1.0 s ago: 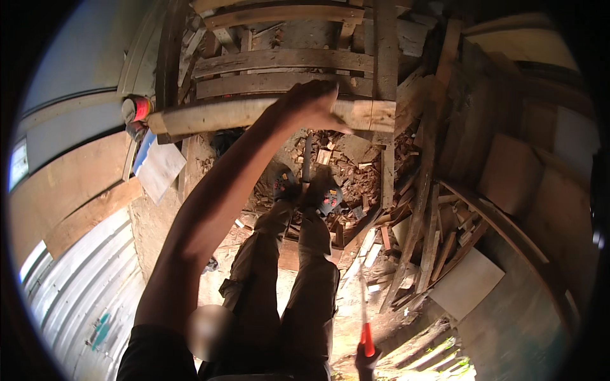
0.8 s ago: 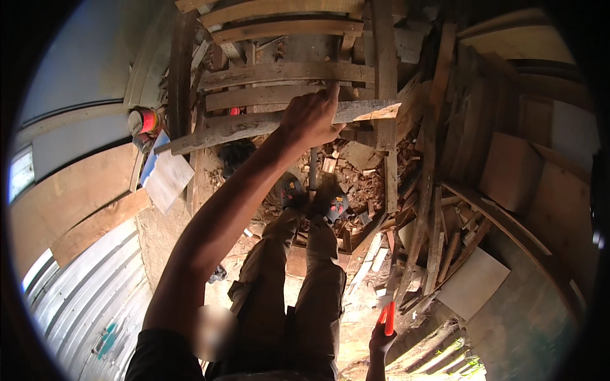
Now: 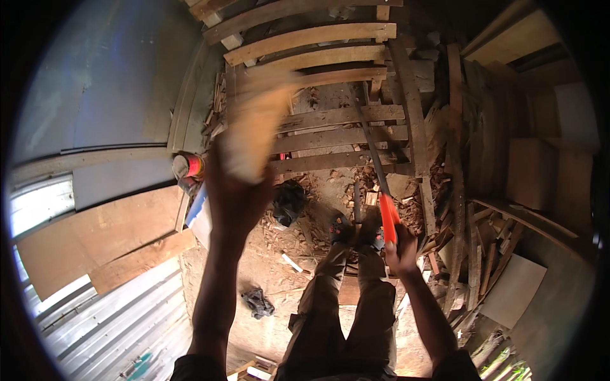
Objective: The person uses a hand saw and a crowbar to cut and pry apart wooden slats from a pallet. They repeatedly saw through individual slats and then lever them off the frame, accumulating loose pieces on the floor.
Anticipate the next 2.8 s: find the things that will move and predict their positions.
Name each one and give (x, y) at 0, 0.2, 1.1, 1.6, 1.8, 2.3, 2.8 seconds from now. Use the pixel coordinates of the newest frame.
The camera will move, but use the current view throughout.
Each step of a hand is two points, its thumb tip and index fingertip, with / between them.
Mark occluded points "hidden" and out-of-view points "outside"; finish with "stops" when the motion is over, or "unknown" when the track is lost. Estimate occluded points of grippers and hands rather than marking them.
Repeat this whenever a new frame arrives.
long wooden plank: (254, 129) (163, 184) (289, 218) (302, 203) (304, 189) (313, 190) (318, 201)
hand saw with orange handle: (378, 173) (367, 126) (375, 143) (374, 155) stops
left hand: (263, 162)/(242, 134) (196, 193)/(175, 160) (309, 216)/(288, 201) (315, 202)/(303, 193) (321, 191)/(310, 181) (326, 191)/(304, 181) (314, 202)/(298, 189)
right hand: (381, 242)/(388, 232) (353, 184)/(366, 174) (356, 188)/(362, 179) (358, 222)/(362, 215) (358, 224)/(364, 218) (356, 218)/(365, 211) (355, 213)/(364, 204)

